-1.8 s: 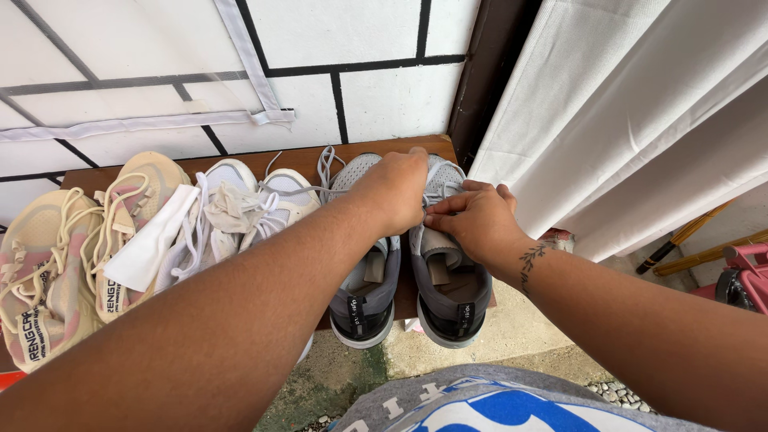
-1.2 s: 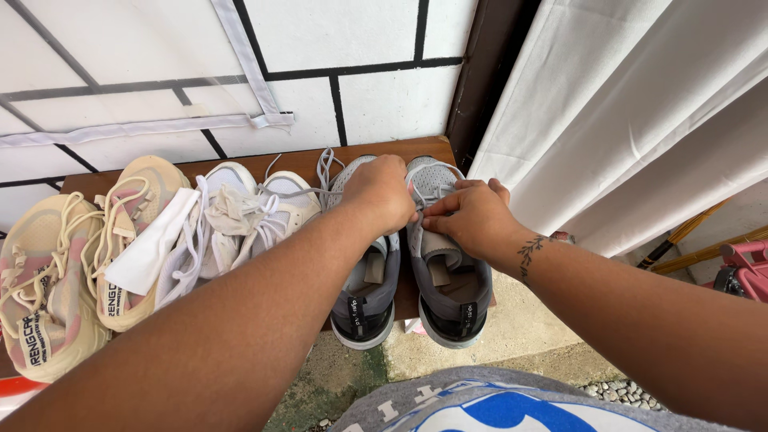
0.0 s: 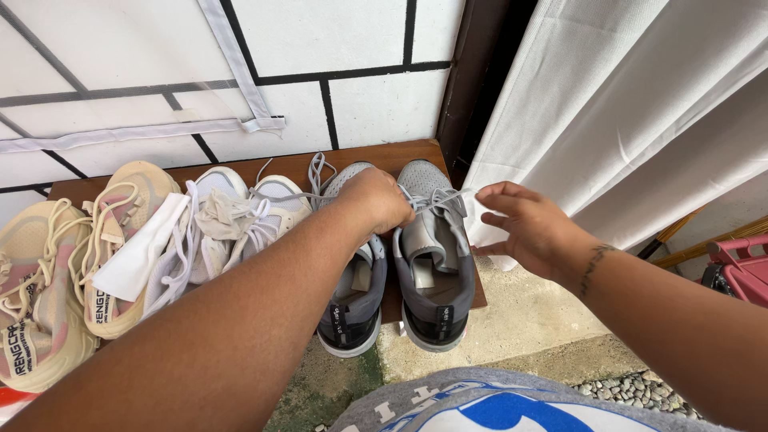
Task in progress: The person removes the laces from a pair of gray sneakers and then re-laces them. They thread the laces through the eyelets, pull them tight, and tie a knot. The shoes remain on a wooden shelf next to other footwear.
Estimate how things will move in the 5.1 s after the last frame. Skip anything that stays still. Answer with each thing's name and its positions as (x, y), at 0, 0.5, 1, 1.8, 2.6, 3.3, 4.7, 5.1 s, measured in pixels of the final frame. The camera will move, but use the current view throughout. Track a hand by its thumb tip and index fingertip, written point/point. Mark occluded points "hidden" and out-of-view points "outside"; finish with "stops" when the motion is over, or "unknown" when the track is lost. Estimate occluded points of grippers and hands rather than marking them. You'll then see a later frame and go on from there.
gray shoelace: (437, 200) (422, 215) (415, 209) (433, 212) (457, 225) (445, 218) (313, 148) (352, 202)
left hand: (408, 222)/(396, 214) (381, 137)/(376, 149) (393, 173)/(391, 197) (414, 209)/(404, 217) (428, 232)/(411, 215) (423, 225)/(406, 215) (171, 31)/(191, 32) (351, 93)/(367, 103)
right hand: (477, 193)/(473, 201) (518, 201)/(521, 204) (432, 226)/(442, 228) (455, 220)/(454, 228) (505, 212)/(492, 217) (471, 215)/(467, 233) (434, 250)/(471, 254) (445, 208)/(456, 206)

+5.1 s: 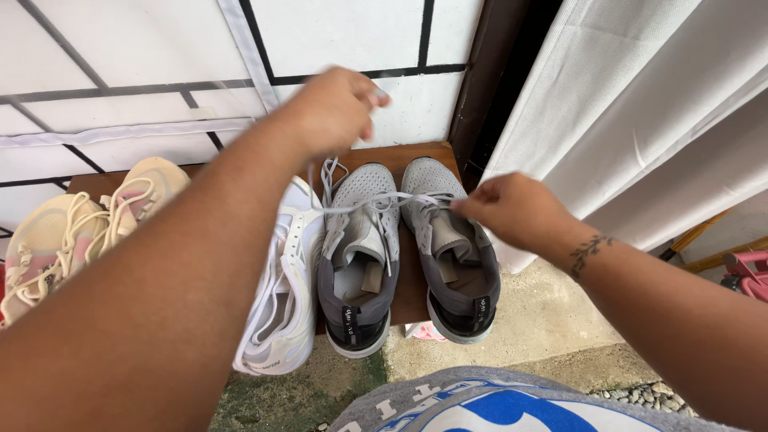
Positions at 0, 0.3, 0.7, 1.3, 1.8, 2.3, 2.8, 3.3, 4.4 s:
gray sneaker: (451, 248) (454, 249) (454, 249) (454, 249) (456, 250) (461, 251) (463, 253) stops
gray shoelace: (366, 202) (431, 201) (429, 199) (462, 203) (465, 215) (474, 219) (460, 212) (465, 212) (472, 208)
left hand: (368, 93)/(383, 104) (460, 131)/(462, 145) (481, 140)/(482, 132) (459, 194)/(461, 195) (459, 196)/(464, 204) (471, 208)/(470, 211) (467, 206)/(469, 206) (469, 202)/(470, 206) (471, 221)/(455, 206)
right hand: (459, 210)/(469, 208) (470, 153)/(470, 144) (481, 145)/(489, 144) (470, 239)/(477, 219) (470, 232)/(474, 218) (476, 231)/(476, 217) (474, 227)/(480, 221) (478, 223)/(481, 216) (478, 222)/(477, 218)

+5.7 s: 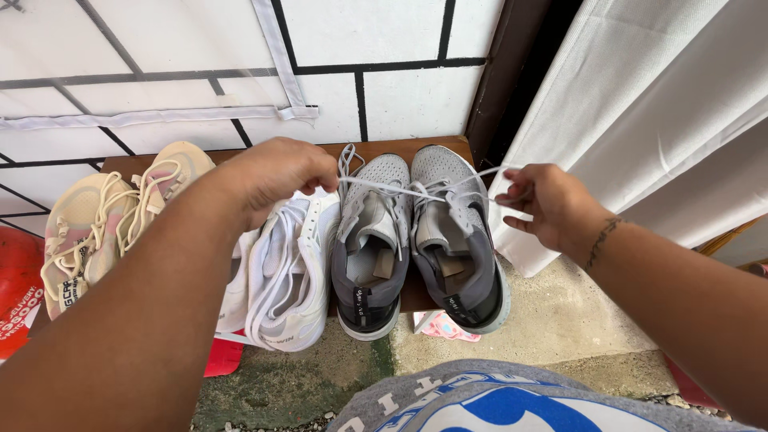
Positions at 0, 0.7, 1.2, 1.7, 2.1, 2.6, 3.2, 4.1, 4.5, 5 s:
gray shoelace: (422, 194) (401, 200) (456, 195) (407, 196) (433, 203) (467, 167) (450, 189) (412, 191) (446, 195) (355, 124)
left hand: (339, 185)/(336, 190) (288, 184)/(269, 184) (438, 210)/(416, 221) (312, 187)/(303, 199) (398, 195)/(386, 199) (460, 122)/(441, 150) (414, 138)/(403, 154) (342, 90)/(346, 89) (442, 171)/(411, 188) outside/(239, 43)
right hand: (517, 172)/(505, 179) (470, 216)/(489, 211) (471, 222)/(487, 206) (482, 217)/(474, 197) (461, 217)/(457, 194) (473, 167)/(480, 190) (517, 119)/(533, 108) (484, 240)/(496, 222) (487, 237)/(500, 223) (491, 232)/(503, 221)

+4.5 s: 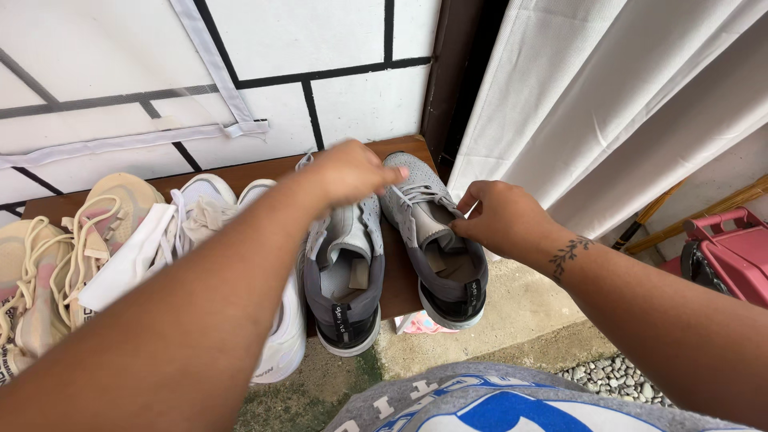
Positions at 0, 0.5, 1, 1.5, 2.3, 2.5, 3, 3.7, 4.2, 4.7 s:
gray shoelace: (412, 196) (312, 135) (312, 176) (441, 195) (443, 187) (443, 190) (437, 193) (449, 209) (453, 217) (458, 211)
left hand: (404, 172)/(376, 193) (181, 15)/(175, 63) (148, 69)/(145, 55) (441, 164)/(438, 172) (450, 153)/(445, 163) (459, 171)/(457, 177) (458, 178)/(454, 181) (446, 199)/(444, 200) (455, 209)/(452, 207) (444, 210)/(457, 208)

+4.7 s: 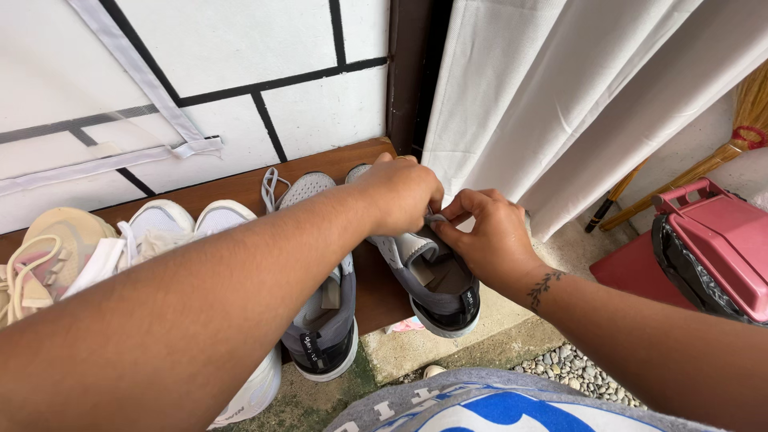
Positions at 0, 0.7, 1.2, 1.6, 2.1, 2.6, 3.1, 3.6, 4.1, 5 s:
gray sneaker: (424, 254) (417, 249) (416, 249) (415, 246) (411, 246) (412, 252) (404, 254) stops
gray shoelace: (432, 218) (423, 207) (414, 204) (364, 191) (357, 198) (310, 161) (351, 162) (443, 214) (375, 182) (388, 162)
left hand: (418, 218)/(431, 215) (421, 218)/(400, 212) (407, 223)/(390, 226) (278, 158)/(271, 167) (244, 155)/(236, 164) (68, 47)/(91, 80) (249, 42)/(266, 52) (416, 204)/(399, 201) (332, 106)/(341, 122) (311, 89)/(328, 78)
right hand: (439, 230)/(447, 225) (437, 221)/(447, 222) (436, 223)/(447, 221) (427, 215)/(421, 213) (421, 204)/(426, 214) (426, 235)/(449, 213) (415, 201)/(410, 206) (496, 195)/(471, 199) (471, 196)/(485, 222) (348, 82)/(342, 129)

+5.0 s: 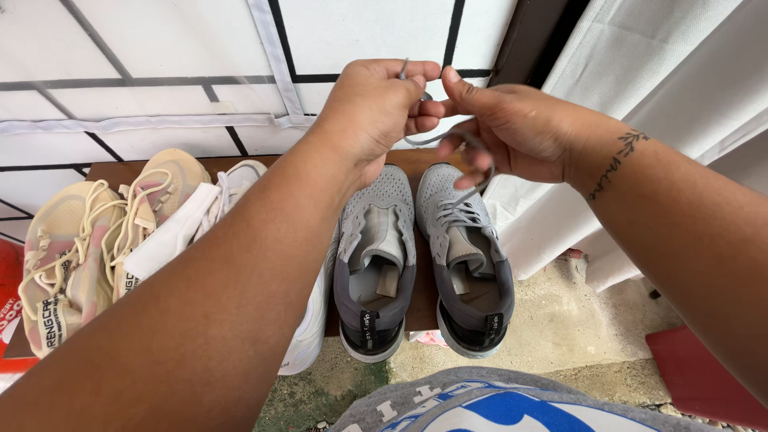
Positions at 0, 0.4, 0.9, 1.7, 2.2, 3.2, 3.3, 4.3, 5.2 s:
gray sneaker: (463, 258) (463, 258) (463, 258) (462, 256) (460, 254) (466, 261) (467, 261) (463, 261) (457, 242)
gray shoelace: (468, 162) (514, 105) (410, 160) (378, 213) (410, 216) (468, 222) (468, 222) (422, 185) (396, 190)
left hand: (416, 80)/(431, 74) (371, 67)/(373, 66) (253, 24)/(245, 26) (297, 93)/(296, 92) unknown
right hand: (452, 80)/(431, 123) (529, 64)/(505, 62) (479, 175)/(459, 167) (475, 223)/(478, 223) (472, 238)/(466, 221) (468, 233)/(475, 217) (470, 233)/(477, 212) (455, 227)/(480, 191) (481, 212)/(480, 199)

